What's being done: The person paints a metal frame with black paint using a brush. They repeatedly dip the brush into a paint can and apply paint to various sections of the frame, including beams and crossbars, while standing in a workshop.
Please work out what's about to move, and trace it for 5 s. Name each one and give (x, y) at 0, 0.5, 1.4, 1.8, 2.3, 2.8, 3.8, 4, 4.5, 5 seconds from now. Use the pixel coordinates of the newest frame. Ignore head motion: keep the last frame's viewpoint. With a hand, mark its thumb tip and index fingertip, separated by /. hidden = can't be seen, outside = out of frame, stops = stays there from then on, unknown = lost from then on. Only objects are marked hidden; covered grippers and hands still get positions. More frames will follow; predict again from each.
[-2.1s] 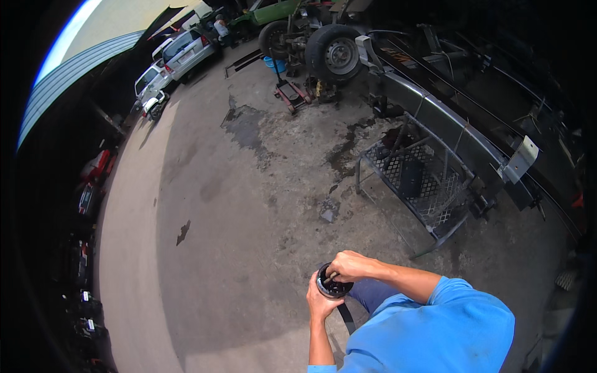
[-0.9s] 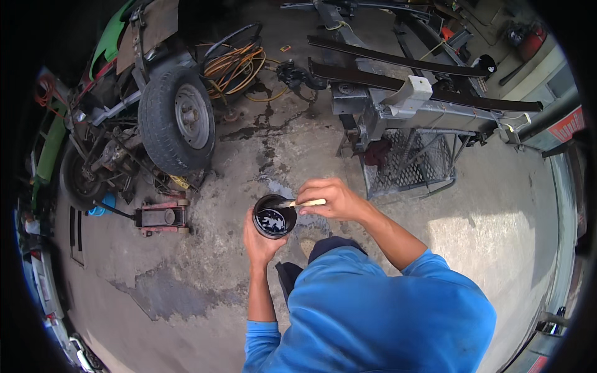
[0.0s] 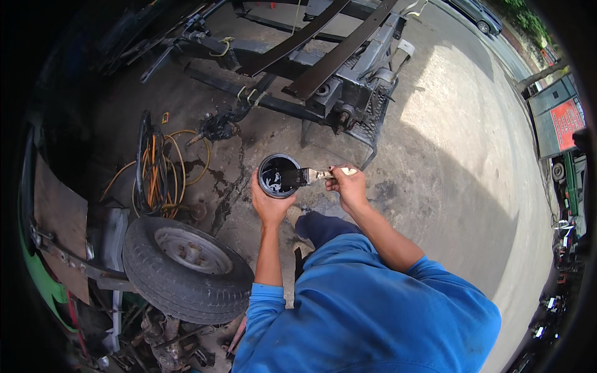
open can of black paint: (279, 176) (250, 154) (223, 128) (208, 111) (236, 97) (257, 104) (258, 104) (257, 104) (240, 112) (240, 107)
wooden-handled paintbrush: (316, 175) (323, 126) (223, 123) (223, 112) (251, 96) (254, 94) (250, 85) (258, 96) (258, 126) (238, 110)
left hand: (294, 192)/(257, 170) (258, 172)/(235, 144) (224, 143)/(215, 112) (208, 128)/(199, 95) (234, 113)/(228, 83) (252, 120)/(252, 90) (253, 120)/(256, 89) (251, 121)/(255, 90) (234, 129)/(237, 96) (234, 121)/(238, 91)
right hand: (336, 166)/(335, 170) (330, 133)/(335, 132) (222, 127)/(225, 121) (228, 112)/(233, 111) (254, 103)/(259, 106) (251, 104)/(251, 106) (249, 105)/(249, 102) (256, 113)/(256, 113) (266, 129)/(270, 134) (242, 123)/(239, 119)

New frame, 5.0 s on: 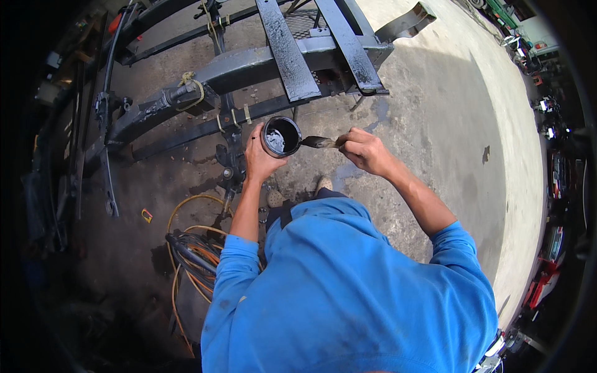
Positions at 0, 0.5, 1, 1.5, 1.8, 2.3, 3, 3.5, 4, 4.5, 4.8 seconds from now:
open can of black paint: (281, 137) (283, 145) (278, 146) (272, 149) (270, 154) (282, 156) (286, 159) (277, 172) (240, 205) (172, 283) (178, 316)
wooden-handled paintbrush: (327, 143) (342, 149) (358, 138) (323, 120) (349, 102) (314, 92) (319, 116) (365, 119) (266, 195) (148, 182) (124, 191)
left hand: (286, 155)/(263, 123) (286, 162)/(264, 130) (286, 164)/(256, 135) (284, 166)/(253, 138) (279, 171)/(251, 145) (289, 175)/(262, 144) (293, 178)/(266, 148) (289, 190)/(254, 163) (263, 216)/(209, 207) (196, 274)/(161, 296) (194, 306)/(173, 331)
right hand: (344, 152)/(345, 150) (358, 150)/(366, 148) (374, 140)/(373, 136) (346, 130)/(341, 127) (363, 116)/(366, 104) (331, 100)/(326, 89) (329, 114)/(324, 104) (373, 124)/(376, 115) (279, 195)/(275, 184) (155, 158)/(155, 158) (128, 175)/(129, 176)

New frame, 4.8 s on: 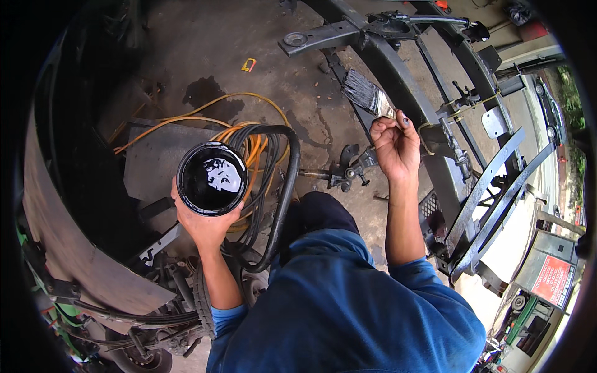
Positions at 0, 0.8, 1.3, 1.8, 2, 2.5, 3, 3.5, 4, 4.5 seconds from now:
open can of black paint: (213, 179) (212, 180) (227, 138) (249, 53) (255, 46) (261, 34) (251, 24) (241, 23) (241, 21) (264, 13)
wooden-handled paintbrush: (381, 103) (362, 43) outside outside outside outside outside outside outside outside
left hand: (241, 202)/(182, 172) (238, 195)/(182, 179) (256, 140)/(202, 143) (277, 61)/(224, 55) (283, 52)/(229, 46) (284, 44)/(236, 32) (272, 32)/(229, 23) (252, 35)/(225, 17) (255, 30)/(221, 17) (282, 21)/(245, 8)
right hand: (403, 115)/(402, 117) (392, 47)/(380, 48) outside outside outside outside outside outside outside outside

